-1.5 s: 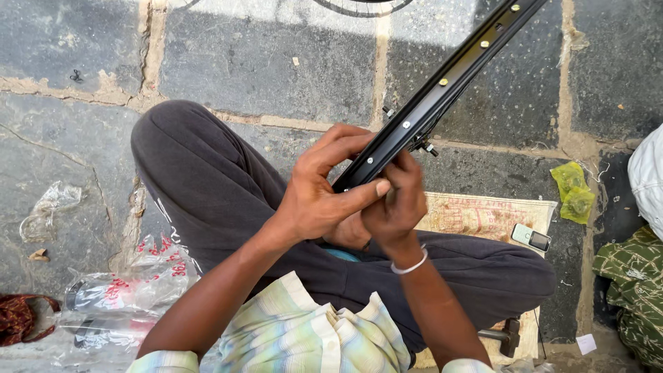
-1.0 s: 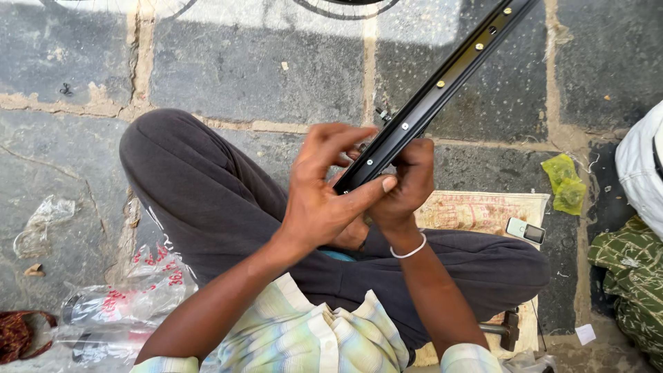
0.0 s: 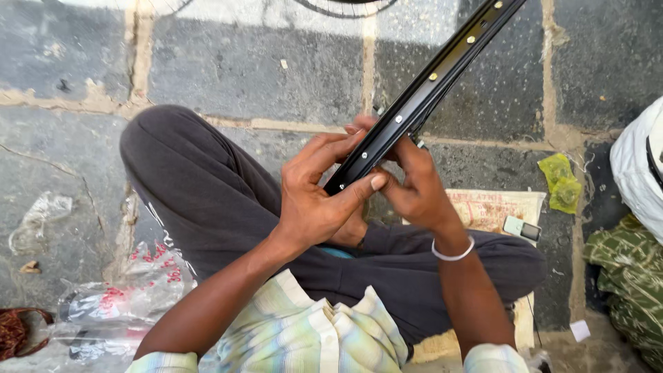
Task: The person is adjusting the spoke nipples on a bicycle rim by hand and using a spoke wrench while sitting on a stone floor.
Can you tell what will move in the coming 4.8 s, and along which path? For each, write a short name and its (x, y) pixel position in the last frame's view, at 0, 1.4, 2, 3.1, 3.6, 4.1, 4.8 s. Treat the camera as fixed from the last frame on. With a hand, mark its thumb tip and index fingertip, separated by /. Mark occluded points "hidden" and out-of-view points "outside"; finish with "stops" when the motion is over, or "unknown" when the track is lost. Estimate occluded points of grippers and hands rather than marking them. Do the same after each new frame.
left hand: (378, 176)/(362, 133) (365, 178)/(347, 138) (368, 177)/(347, 138) (381, 184)/(375, 140) (382, 174)/(358, 133) (382, 174)/(362, 139) (381, 173)/(359, 129)
right hand: (363, 172)/(370, 131) (358, 175)/(362, 152) (357, 185)/(357, 144) (355, 166)/(374, 159) (372, 154)/(394, 140) (365, 157)/(390, 152) (361, 151)/(385, 146)

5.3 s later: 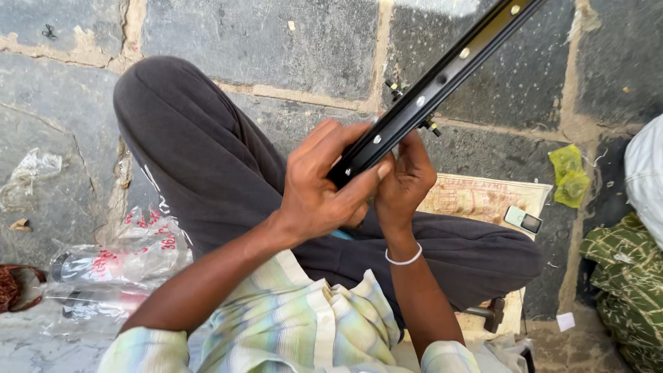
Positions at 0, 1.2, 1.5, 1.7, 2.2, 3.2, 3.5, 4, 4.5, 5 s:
black spoked bicycle wheel: (427, 95) (413, 95) (415, 95) (415, 90) (413, 89) (415, 94) (417, 95) (428, 109) (433, 107) (421, 108)
left hand: (385, 166)/(374, 127) (363, 166)/(338, 129) (364, 170)/(339, 125) (368, 175)/(352, 127) (366, 168)/(348, 129) (379, 173)/(376, 127) (375, 167)/(363, 114) (388, 171)/(369, 128) (392, 171)/(369, 126) (388, 179)/(367, 135)
right hand: (384, 144)/(394, 121) (356, 167)/(354, 117) (358, 160)/(363, 117) (358, 140)/(386, 121) (355, 153)/(365, 113) (365, 145)/(377, 139) (359, 150)/(379, 132) (386, 171)/(405, 141) (363, 141)/(396, 139) (375, 175)/(370, 142)

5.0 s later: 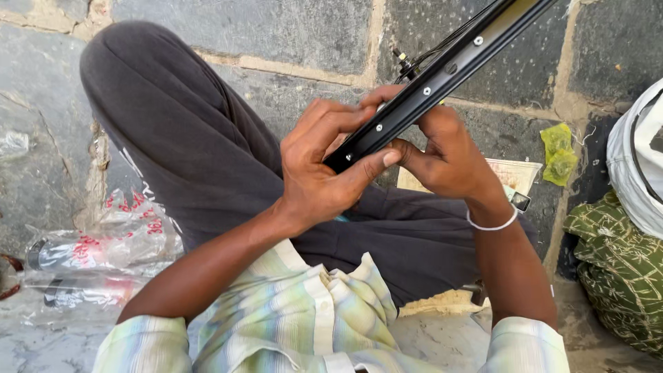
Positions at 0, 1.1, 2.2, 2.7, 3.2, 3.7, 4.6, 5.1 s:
black spoked bicycle wheel: (431, 85) (445, 71) (452, 76) (457, 84) (454, 84) (438, 86) (427, 84) (432, 77)
small metal spoke wrench: hidden hidden hidden hidden (424, 101) (401, 107) hidden hidden
left hand: (393, 162)/(372, 114) (419, 138)/(401, 93) (431, 149)/(423, 87) (436, 164)/(427, 111) (426, 162)/(418, 95) (387, 168)/(388, 114) (382, 157)/(379, 91) (401, 148)/(375, 113)
right hand: (378, 157)/(374, 123) (419, 147)/(411, 87) (413, 135)/(445, 102) (423, 132)/(444, 102) (425, 152)/(451, 128) (400, 142)/(410, 120) (357, 148)/(380, 135) (373, 117)/(375, 74)

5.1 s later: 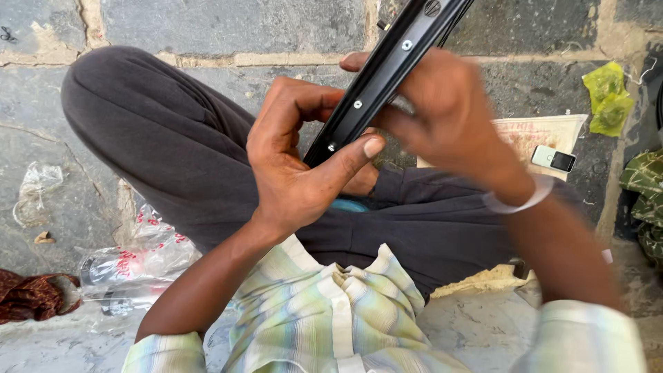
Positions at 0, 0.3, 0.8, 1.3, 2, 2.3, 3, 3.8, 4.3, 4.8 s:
black spoked bicycle wheel: (404, 56) (401, 63) (387, 65) (381, 69) (389, 64) (399, 65) (376, 77) (392, 66) (392, 75) (404, 69)
small metal spoke wrench: hidden hidden hidden (338, 109) (352, 111) hidden hidden hidden hidden (354, 100)
left hand: (379, 143)/(346, 108) (373, 147)/(338, 91) (328, 170)/(305, 119) (331, 146)/(308, 114) (352, 146)/(329, 115) (359, 153)/(340, 99) (359, 160)/(348, 103) (366, 157)/(349, 88) (347, 186)/(330, 125) (350, 135)/(322, 72)
right hand: (349, 111)/(337, 65) (339, 126)/(363, 75) (379, 106)/(391, 85) (351, 157)/(334, 98) (350, 140)/(346, 103) (336, 142)/(369, 114) (336, 145)/(367, 110) (369, 132)/(394, 105) (360, 126)/(370, 103) (347, 110)/(351, 72)

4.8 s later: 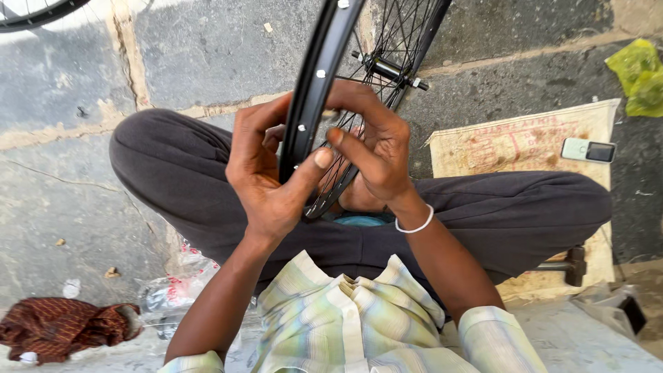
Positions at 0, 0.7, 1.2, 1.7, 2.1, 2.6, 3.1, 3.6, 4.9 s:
black spoked bicycle wheel: (369, 79) (365, 75) (345, 83) (351, 74) (351, 67) (344, 77) (363, 71) (367, 75) (347, 61)
left hand: (327, 149)/(291, 97) (332, 155)/(313, 114) (329, 157)/(300, 94) (339, 150)/(296, 97) (340, 150)/(314, 93) (338, 147)/(306, 92) (353, 144)/(316, 99) (347, 166)/(317, 113) (332, 138)/(302, 94)
right hand: (325, 127)/(321, 91) (321, 136)/(333, 108) (326, 145)/(337, 110) (319, 120)/(349, 101) (345, 126)/(340, 91) (338, 138)/(342, 112) (317, 112)/(338, 74) (373, 101)/(377, 86) (310, 128)/(340, 96)

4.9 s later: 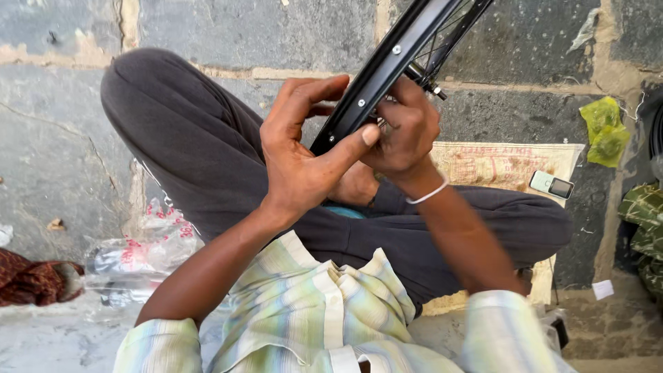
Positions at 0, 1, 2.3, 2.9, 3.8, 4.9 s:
black spoked bicycle wheel: (400, 66) (401, 70) (413, 74) (413, 69) (416, 65) (420, 75)
left hand: (370, 134)/(352, 85) (381, 147)/(376, 98) (369, 140)/(346, 85) (382, 139)/(373, 86) (386, 144)/(374, 100) (388, 158)/(380, 94)
right hand: (340, 121)/(380, 98) (384, 121)/(407, 88) (369, 135)/(373, 86) (358, 118)/(404, 105) (382, 122)/(382, 84) (377, 146)/(405, 116)

